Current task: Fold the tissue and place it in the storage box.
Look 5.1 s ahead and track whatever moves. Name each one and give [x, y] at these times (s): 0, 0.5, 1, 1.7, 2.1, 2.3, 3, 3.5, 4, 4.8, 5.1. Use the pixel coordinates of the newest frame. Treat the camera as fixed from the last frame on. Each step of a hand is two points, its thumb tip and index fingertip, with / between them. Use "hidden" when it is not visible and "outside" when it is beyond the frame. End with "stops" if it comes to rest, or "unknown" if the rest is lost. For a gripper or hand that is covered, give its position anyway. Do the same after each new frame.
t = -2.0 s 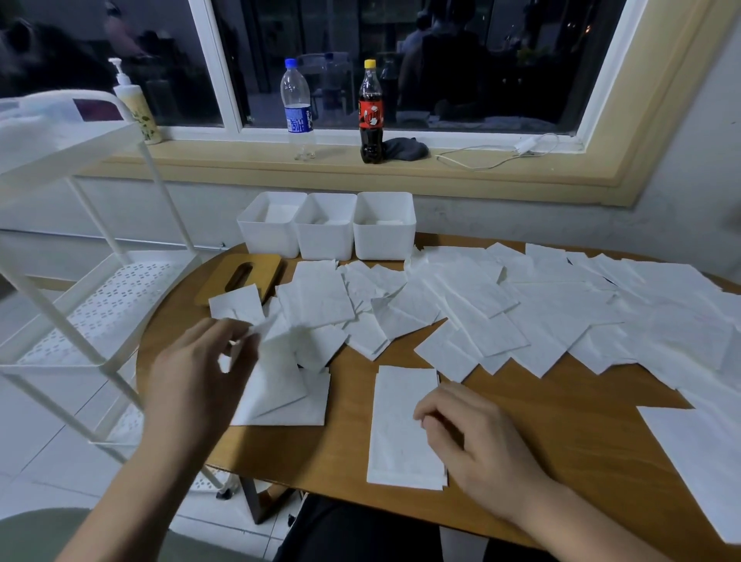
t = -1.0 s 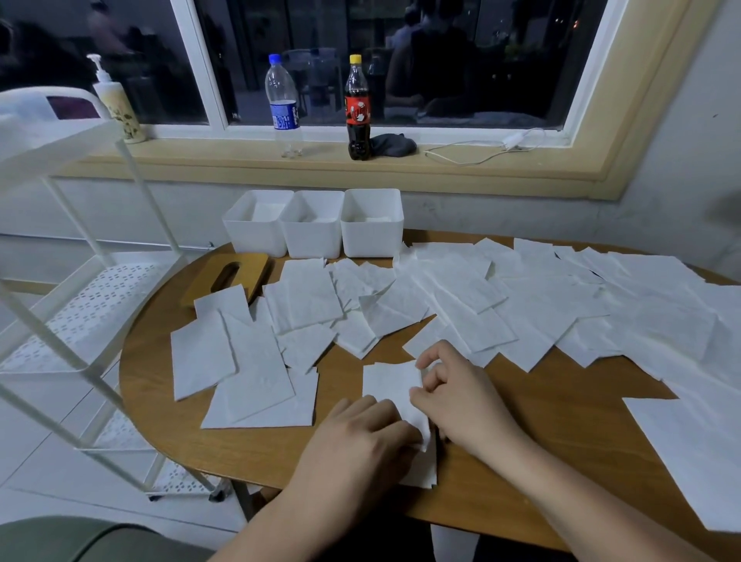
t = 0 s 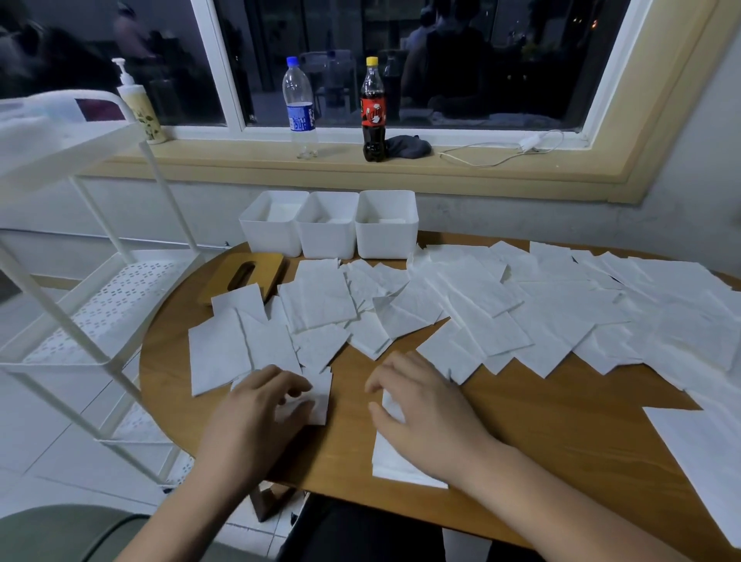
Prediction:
white tissue: [307, 400] [282, 412] [286, 384] [419, 379] [418, 379] [417, 380] [410, 416] [410, 428] [428, 467] hidden hidden
white tissue: [271, 345] [271, 345] [261, 349] [321, 380] [321, 380] [320, 379] [315, 380] [319, 376] [412, 402] [414, 429] [408, 441]
left hand: [313, 406]/[311, 395] [287, 400]/[282, 398] [263, 376]/[264, 373] [324, 424]/[325, 424] [327, 423]/[326, 423] [326, 420]/[326, 421] [319, 421]/[320, 423] [322, 416]/[324, 416] [403, 447]/[404, 442] [274, 386]/[268, 374] [252, 380]/[244, 376]
right hand: [374, 398]/[370, 391] [314, 419]/[313, 412] [337, 372]/[338, 383] [447, 352]/[440, 376] [430, 367]/[436, 366] [429, 362]/[425, 339] [438, 413]/[423, 392] [431, 421]/[422, 408] [420, 366]/[403, 361] [414, 417]/[418, 386] [417, 414]/[426, 374]

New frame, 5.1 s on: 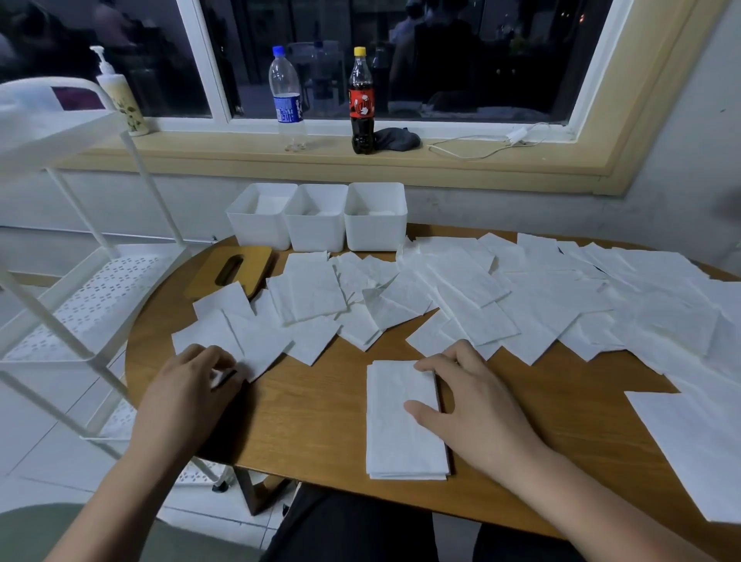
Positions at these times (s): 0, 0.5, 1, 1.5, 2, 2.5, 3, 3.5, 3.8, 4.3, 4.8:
white tissue: [206, 340] [232, 354] [359, 373] [395, 403] [405, 415] [398, 427] stops
white tissue: [222, 301] [222, 301] [222, 301] [222, 301] [222, 301] [222, 301] [222, 301] [185, 309] [154, 310] [51, 269] [138, 238]
white tissue: [262, 341] [262, 341] [262, 341] [262, 341] [262, 341] [262, 341] [262, 341] [262, 341] [188, 352] [137, 346] [244, 259]
left hand: [242, 373]/[233, 369] [243, 384]/[250, 357] [346, 365]/[345, 329] [371, 386]/[363, 383] [388, 396]/[374, 376] [325, 371]/[313, 361] [231, 321]/[218, 311] [216, 312]/[205, 312] [209, 314]/[208, 314] [204, 282]/[199, 287] [237, 251]/[241, 244]
right hand: [407, 402]/[416, 363] [388, 390]/[383, 365] [375, 372]/[371, 369] [412, 386]/[410, 378] [423, 402]/[428, 371] [380, 387]/[374, 368] [290, 382]/[278, 362] [262, 340]/[273, 324] [260, 348]/[273, 330] [278, 347]/[271, 328] [338, 278]/[332, 280]

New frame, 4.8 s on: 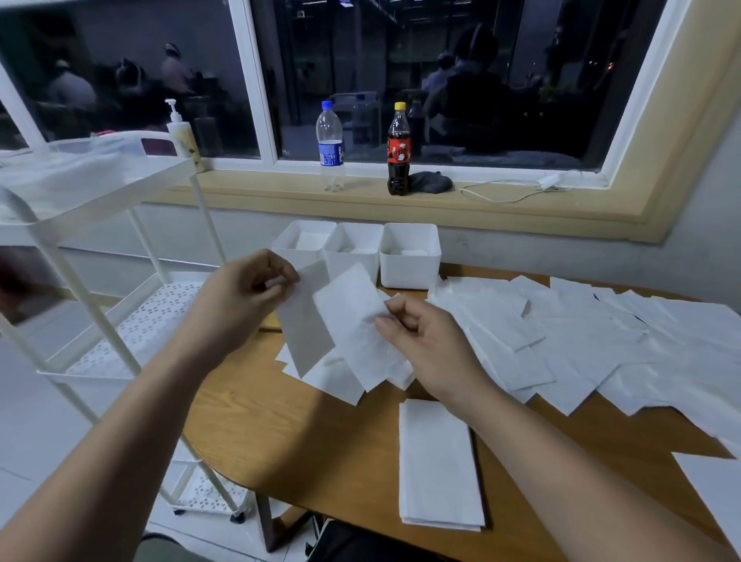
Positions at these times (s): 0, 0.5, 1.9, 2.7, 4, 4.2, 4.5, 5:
white tissue: [303, 313] [375, 326] [413, 348] [418, 358] [436, 455] stops
white tissue: [359, 324] [415, 333] [424, 343] [423, 355] [439, 453] stops
white tissue: [351, 325] [351, 325] [351, 325] [351, 325] [351, 325] [351, 325] [354, 318] [369, 336]
left hand: [289, 287]/[294, 281] [354, 274]/[371, 298] [396, 297]/[394, 304] [405, 307]/[396, 309] [443, 411]/[429, 395] [427, 398]/[417, 383] [372, 349]/[367, 339] [362, 339]/[363, 336]
right hand: [380, 318]/[374, 319] [431, 327]/[424, 326] [432, 330]/[426, 335] [422, 343]/[431, 314] [450, 474]/[456, 485] [452, 463]/[465, 486] [458, 424]/[469, 442] [434, 384]/[436, 372]

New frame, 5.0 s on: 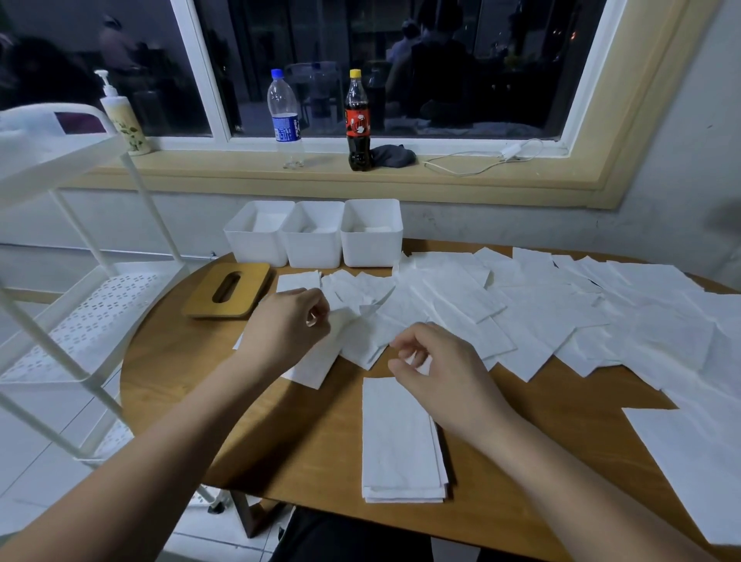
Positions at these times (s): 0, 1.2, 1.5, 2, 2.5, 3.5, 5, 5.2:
stack of folded white tissues: [401, 440] [401, 440] [401, 440] [428, 478] [428, 490] [441, 406] [450, 409] [450, 410]
white tissue: [330, 317] [397, 429] [398, 431] hidden hidden hidden hidden hidden
left hand: [321, 321]/[322, 318] [398, 377]/[395, 372] [397, 379]/[392, 370] [403, 418]/[391, 408] [407, 430]/[404, 404] [400, 398]/[403, 378] [398, 361]/[415, 374] [404, 361]/[419, 374]
right hand: [393, 362]/[394, 349] [408, 445]/[421, 381] [418, 448]/[434, 384] [477, 505]/[486, 447] [468, 510]/[485, 443] [471, 418]/[473, 396] [497, 372]/[479, 382] [491, 369]/[481, 394]

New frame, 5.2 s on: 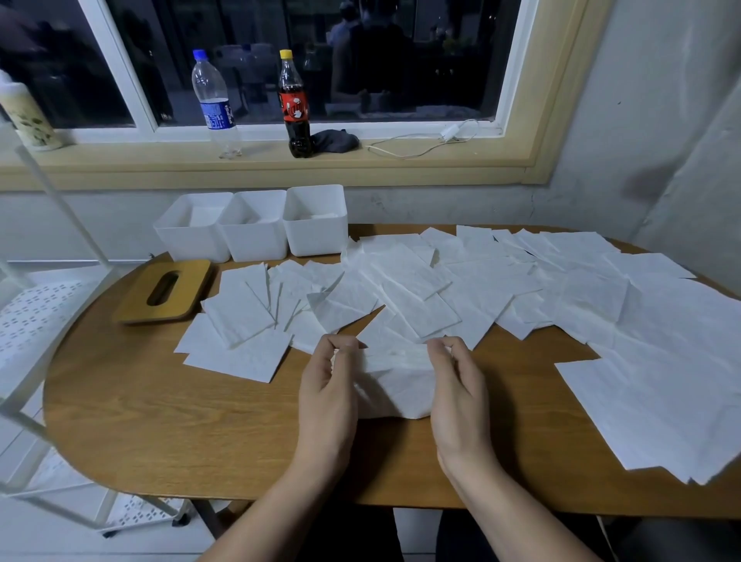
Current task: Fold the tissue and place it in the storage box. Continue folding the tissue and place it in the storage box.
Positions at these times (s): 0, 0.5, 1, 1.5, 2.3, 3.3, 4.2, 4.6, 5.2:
stack of folded white tissues: [394, 384] [397, 382] [396, 321] [351, 215] [314, 195] [315, 211] stops
left hand: [350, 343]/[365, 354] [364, 341]/[362, 354] [387, 314]/[380, 293] [336, 209]/[328, 210] [302, 197]/[292, 196] [309, 202]/[305, 195] [285, 309]/[279, 301] [264, 319]/[260, 326] [254, 322]/[255, 328]
right hand: [433, 341]/[426, 366] [404, 396]/[421, 356] [415, 311]/[416, 287] [364, 205]/[368, 190] [325, 191]/[335, 184] [321, 191]/[318, 186] [322, 295]/[317, 287] [336, 340]/[328, 335] [336, 342]/[328, 338]

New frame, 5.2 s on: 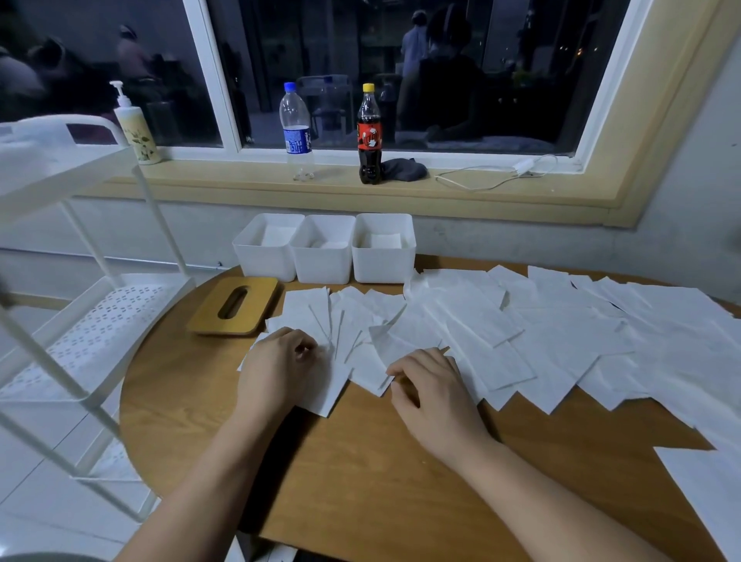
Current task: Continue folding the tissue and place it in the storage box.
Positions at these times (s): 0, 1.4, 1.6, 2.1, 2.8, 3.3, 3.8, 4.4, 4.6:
white tissue: [289, 345] [397, 440] [399, 447] [399, 447] hidden hidden hidden hidden hidden
white tissue: [322, 388] [319, 374] [337, 369] [413, 402] [404, 440] [403, 436] [410, 440] [402, 438] [402, 438]
left hand: [316, 349]/[316, 357] [327, 400]/[325, 399] [346, 388]/[345, 392] [366, 365]/[365, 361] [367, 402]/[365, 409] [366, 407]/[361, 407] [375, 407]/[376, 397] [321, 339]/[314, 326] [325, 333]/[315, 329]
right hand: [398, 383]/[391, 378] [407, 433]/[404, 423] [411, 415]/[410, 386] [429, 410]/[426, 400] [428, 430]/[434, 399] [435, 423]/[443, 390] [459, 396]/[457, 389] [446, 410]/[441, 413] [446, 410]/[441, 413]

